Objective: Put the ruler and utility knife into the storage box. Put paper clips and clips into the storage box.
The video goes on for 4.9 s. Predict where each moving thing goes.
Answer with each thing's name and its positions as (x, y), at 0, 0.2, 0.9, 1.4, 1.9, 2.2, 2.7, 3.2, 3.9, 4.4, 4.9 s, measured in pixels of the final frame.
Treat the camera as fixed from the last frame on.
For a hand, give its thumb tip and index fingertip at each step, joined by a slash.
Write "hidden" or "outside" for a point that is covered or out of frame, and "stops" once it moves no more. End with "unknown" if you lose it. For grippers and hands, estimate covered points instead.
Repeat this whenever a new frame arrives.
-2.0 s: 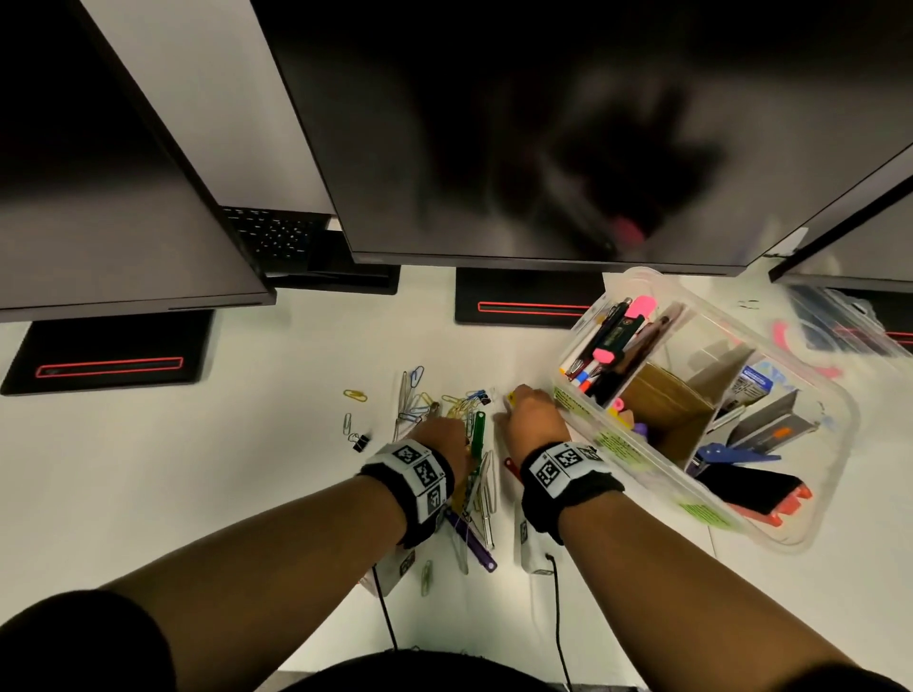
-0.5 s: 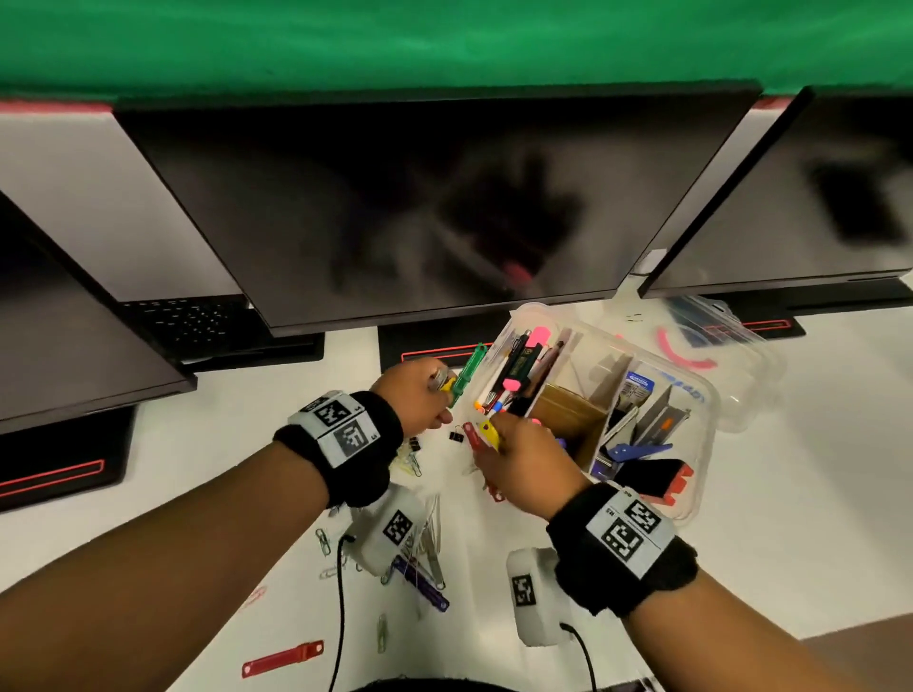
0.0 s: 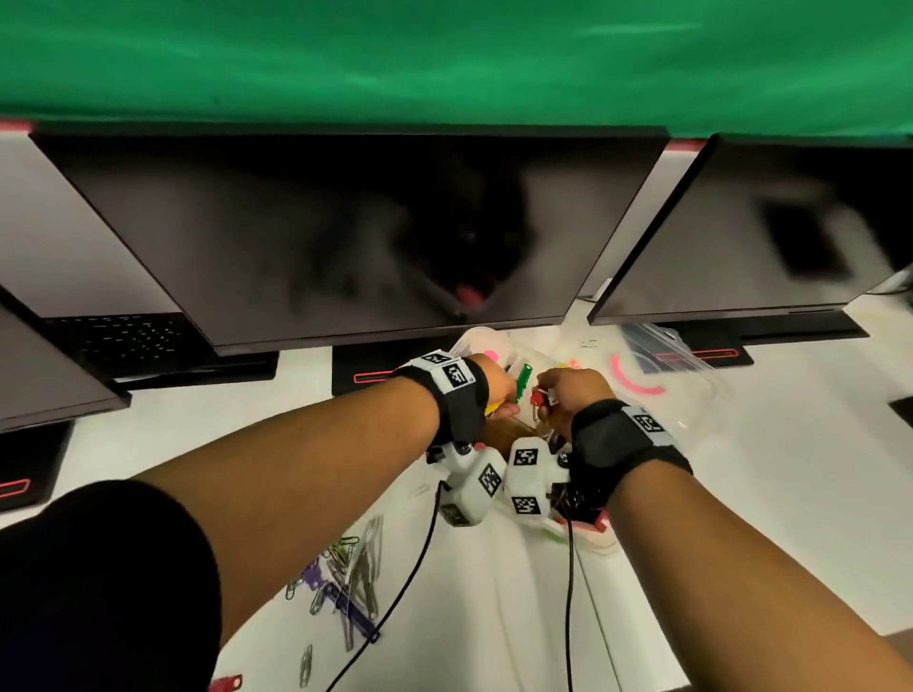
purple plastic fastener strip: (311, 575) (311, 575) (311, 575) (311, 575) (311, 575) (304, 552) (309, 554) (288, 557) (287, 569) (288, 556) hidden
bunch of silver metal fastener strips: (367, 568) (367, 568) (367, 568) (374, 576) (393, 511) (361, 511) (380, 520) (377, 538) (359, 500) (368, 482) (360, 504)
right hand: (540, 381)/(543, 378) (539, 374)/(544, 374) (380, 454)/(380, 468) (368, 527)/(396, 526) (403, 518)/(393, 524) (362, 514)/(373, 523) (383, 525)/(390, 522) (382, 537)/(389, 530) (359, 512)/(369, 501) (357, 489)/(373, 494) (355, 515)/(351, 510)

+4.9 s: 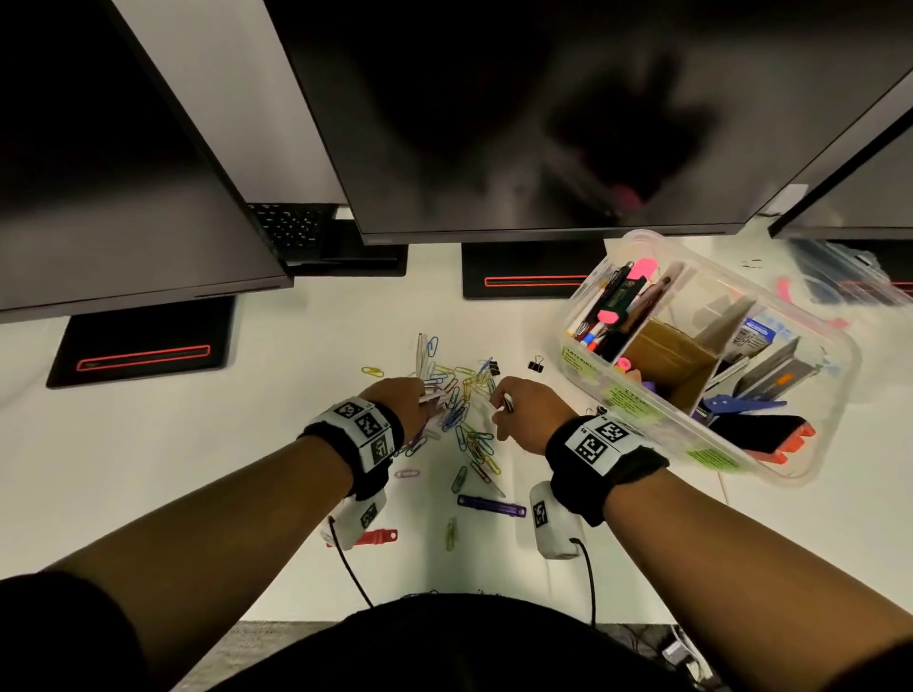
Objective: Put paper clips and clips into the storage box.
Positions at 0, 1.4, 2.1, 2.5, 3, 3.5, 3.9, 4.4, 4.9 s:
purple plastic fastener strip: (492, 505) (492, 505) (492, 505) (492, 505) (466, 502) hidden hidden hidden (501, 408)
bunch of silver metal fastener strips: (505, 402) (748, 298) (691, 327) hidden hidden hidden hidden hidden hidden
left hand: (439, 399)/(418, 407) (702, 288)/(700, 305) (617, 293)/(620, 294) (491, 337)/(496, 339) (373, 450)/(378, 445) (391, 425)/(381, 399) (408, 396)/(398, 384) (420, 380)/(419, 365) (424, 391)/(419, 387)
right hand: (499, 411)/(493, 407) (725, 281)/(728, 284) (687, 317)/(687, 312) (545, 333)/(539, 336) (472, 507)/(479, 497) (510, 432)/(505, 431) (484, 452)/(483, 449) (496, 404)/(484, 393) (487, 379)/(468, 375)

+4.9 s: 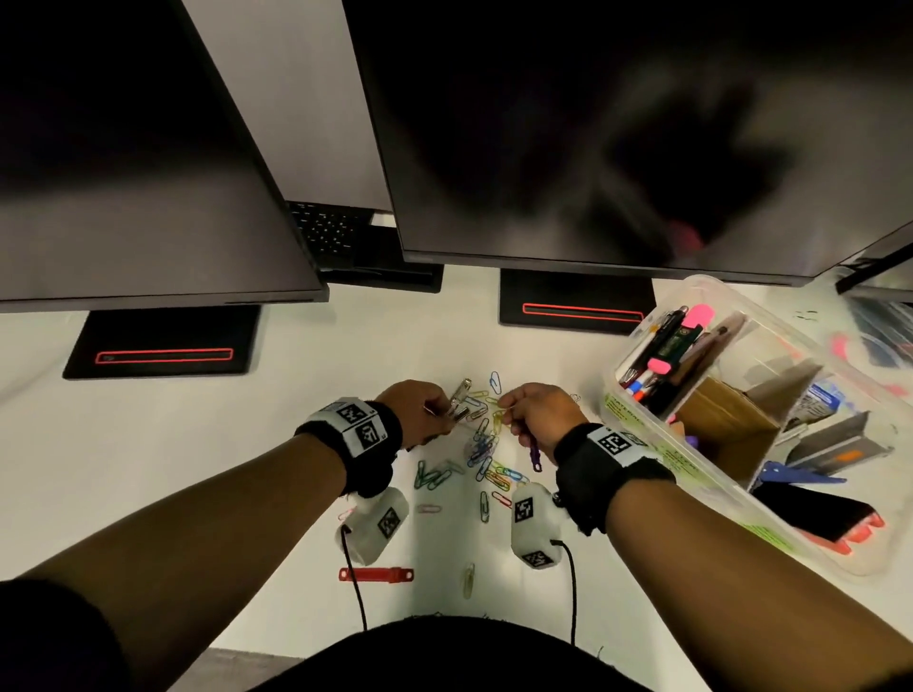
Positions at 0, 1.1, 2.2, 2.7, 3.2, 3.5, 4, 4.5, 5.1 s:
red plastic fastener strip: (377, 575) (377, 575) (377, 575) (375, 575) (413, 502) (458, 458) (710, 387) hidden hidden
bunch of silver metal fastener prongs: (456, 397) (438, 383) (450, 472) (493, 479) (474, 454) (501, 418) (776, 383) hidden hidden
left hand: (453, 422)/(447, 416) (404, 408)/(424, 396) (429, 476)/(454, 452) (408, 569)/(412, 514) (412, 501)/(410, 491) (460, 457)/(444, 456) (726, 376)/(737, 384) (782, 325)/(739, 342) (610, 406)/(643, 390)
right hand: (521, 416)/(502, 412) (462, 345)/(450, 328) (459, 484)/(465, 495) (504, 482)/(491, 504) (497, 454)/(491, 477) (519, 422)/(506, 442) (781, 387)/(773, 399) (809, 359)/(820, 360) (662, 443)/(643, 420)

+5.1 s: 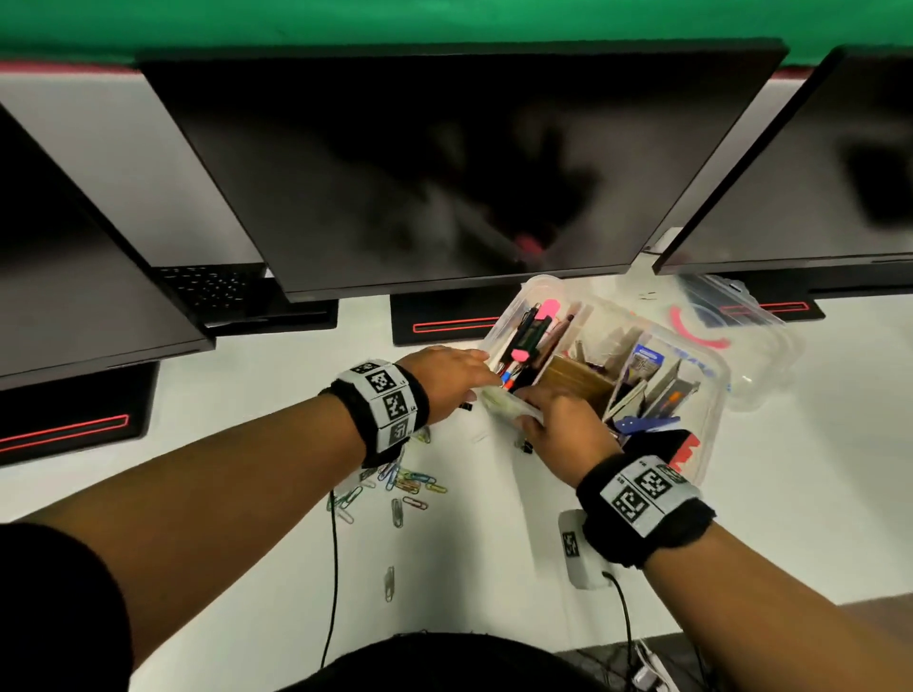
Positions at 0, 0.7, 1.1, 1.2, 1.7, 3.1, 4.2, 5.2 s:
clear plastic storage box: (606, 378) (563, 382) (563, 380) (566, 382) stops
bunch of colored paper clips and binder clips: (397, 482) (397, 482) (397, 482) (397, 482) (385, 471) (383, 476) (358, 521) (363, 518)
left hand: (478, 393)/(505, 375) (449, 384)/(468, 376) (451, 382)/(469, 374) (449, 382)/(469, 376) (425, 382)/(456, 364) (265, 551)/(268, 494) (345, 547)/(353, 476) (349, 539)/(345, 508)
right hand: (521, 415)/(507, 400) (488, 492)/(491, 459) (436, 471)/(434, 445) (428, 453)/(420, 421) (416, 460)/(404, 428) (410, 507)/(421, 457) (370, 587)/(356, 480) (374, 542)/(363, 478)

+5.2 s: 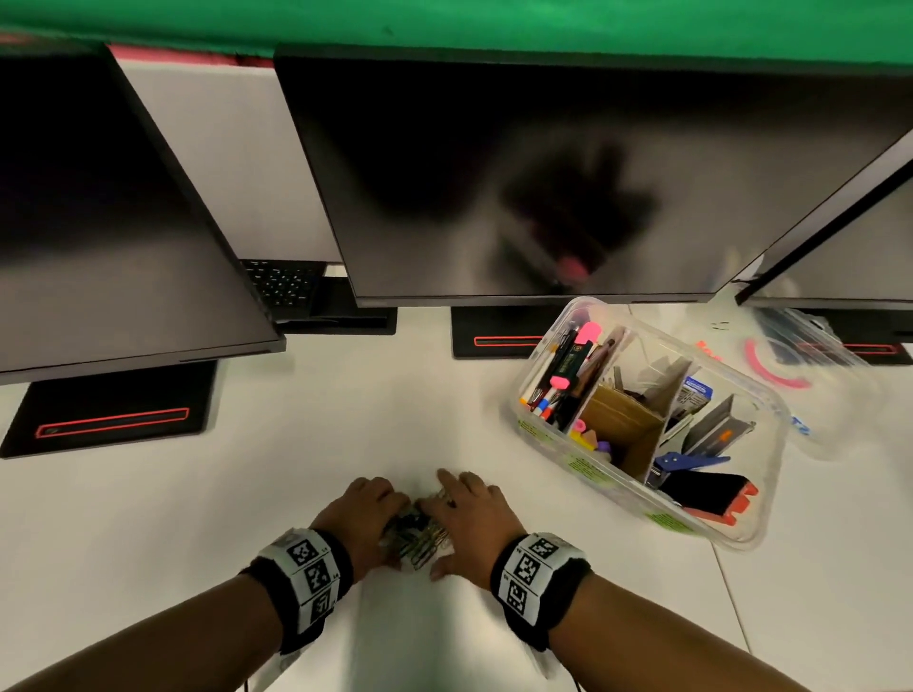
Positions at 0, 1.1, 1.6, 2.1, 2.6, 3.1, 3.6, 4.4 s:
bunch of colored paper clips and binder clips: (417, 537) (473, 425) (644, 349) (627, 386) stops
small bunch of colored paper clips: hidden (443, 512) (443, 512) (443, 512) (443, 512) (421, 501) (403, 487) (413, 533)
left hand: (409, 561)/(400, 524) (466, 419)/(485, 408) (629, 348)/(644, 338) (613, 345)/(623, 343) (403, 496)/(400, 456) (405, 563)/(397, 488) (379, 507)/(374, 485) (386, 605)/(395, 499)
right hand: (432, 565)/(420, 495) (503, 435)/(489, 425) (660, 356)/(663, 353) (664, 339)/(651, 342) (464, 503)/(472, 480) (436, 515)/(438, 501) (411, 496)/(409, 453) (404, 577)/(430, 486)

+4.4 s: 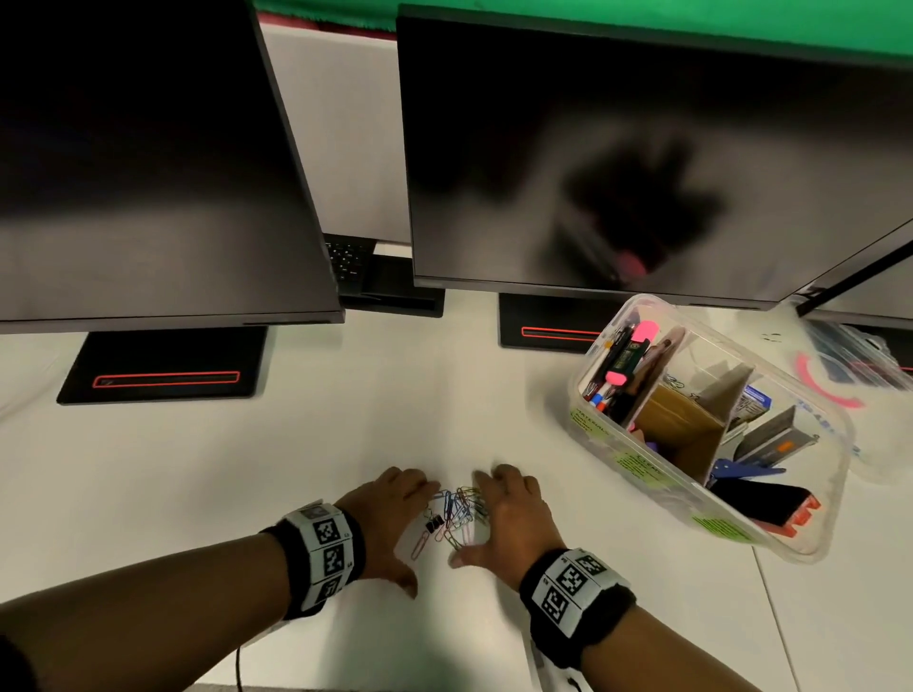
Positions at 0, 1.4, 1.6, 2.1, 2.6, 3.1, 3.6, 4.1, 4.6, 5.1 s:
small bunch of colored paper clips: (454, 515) (496, 491) (511, 488) (526, 463) (709, 355) (705, 396) hidden hidden hidden hidden
few loose paper clips: hidden hidden hidden (475, 493) (475, 493) (475, 493) (475, 493) (475, 493) (463, 475) (465, 483)
left hand: (430, 582)/(439, 480) (482, 486)/(497, 478) (468, 525)/(481, 501) (493, 457)/(498, 454) (690, 355)/(690, 354) (715, 343)/(718, 337) (548, 364)/(578, 374) (446, 480)/(445, 442) (487, 520)/(455, 445) (460, 485)/(455, 485)
right hand: (448, 556)/(474, 471) (533, 484)/(515, 478) (536, 487)/(517, 480) (547, 471)/(535, 462) (713, 363)/(724, 356) (732, 351)/(723, 334) (596, 386)/(573, 392) (484, 515)/(495, 483) (480, 472)/(462, 431) (475, 482)/(467, 474)

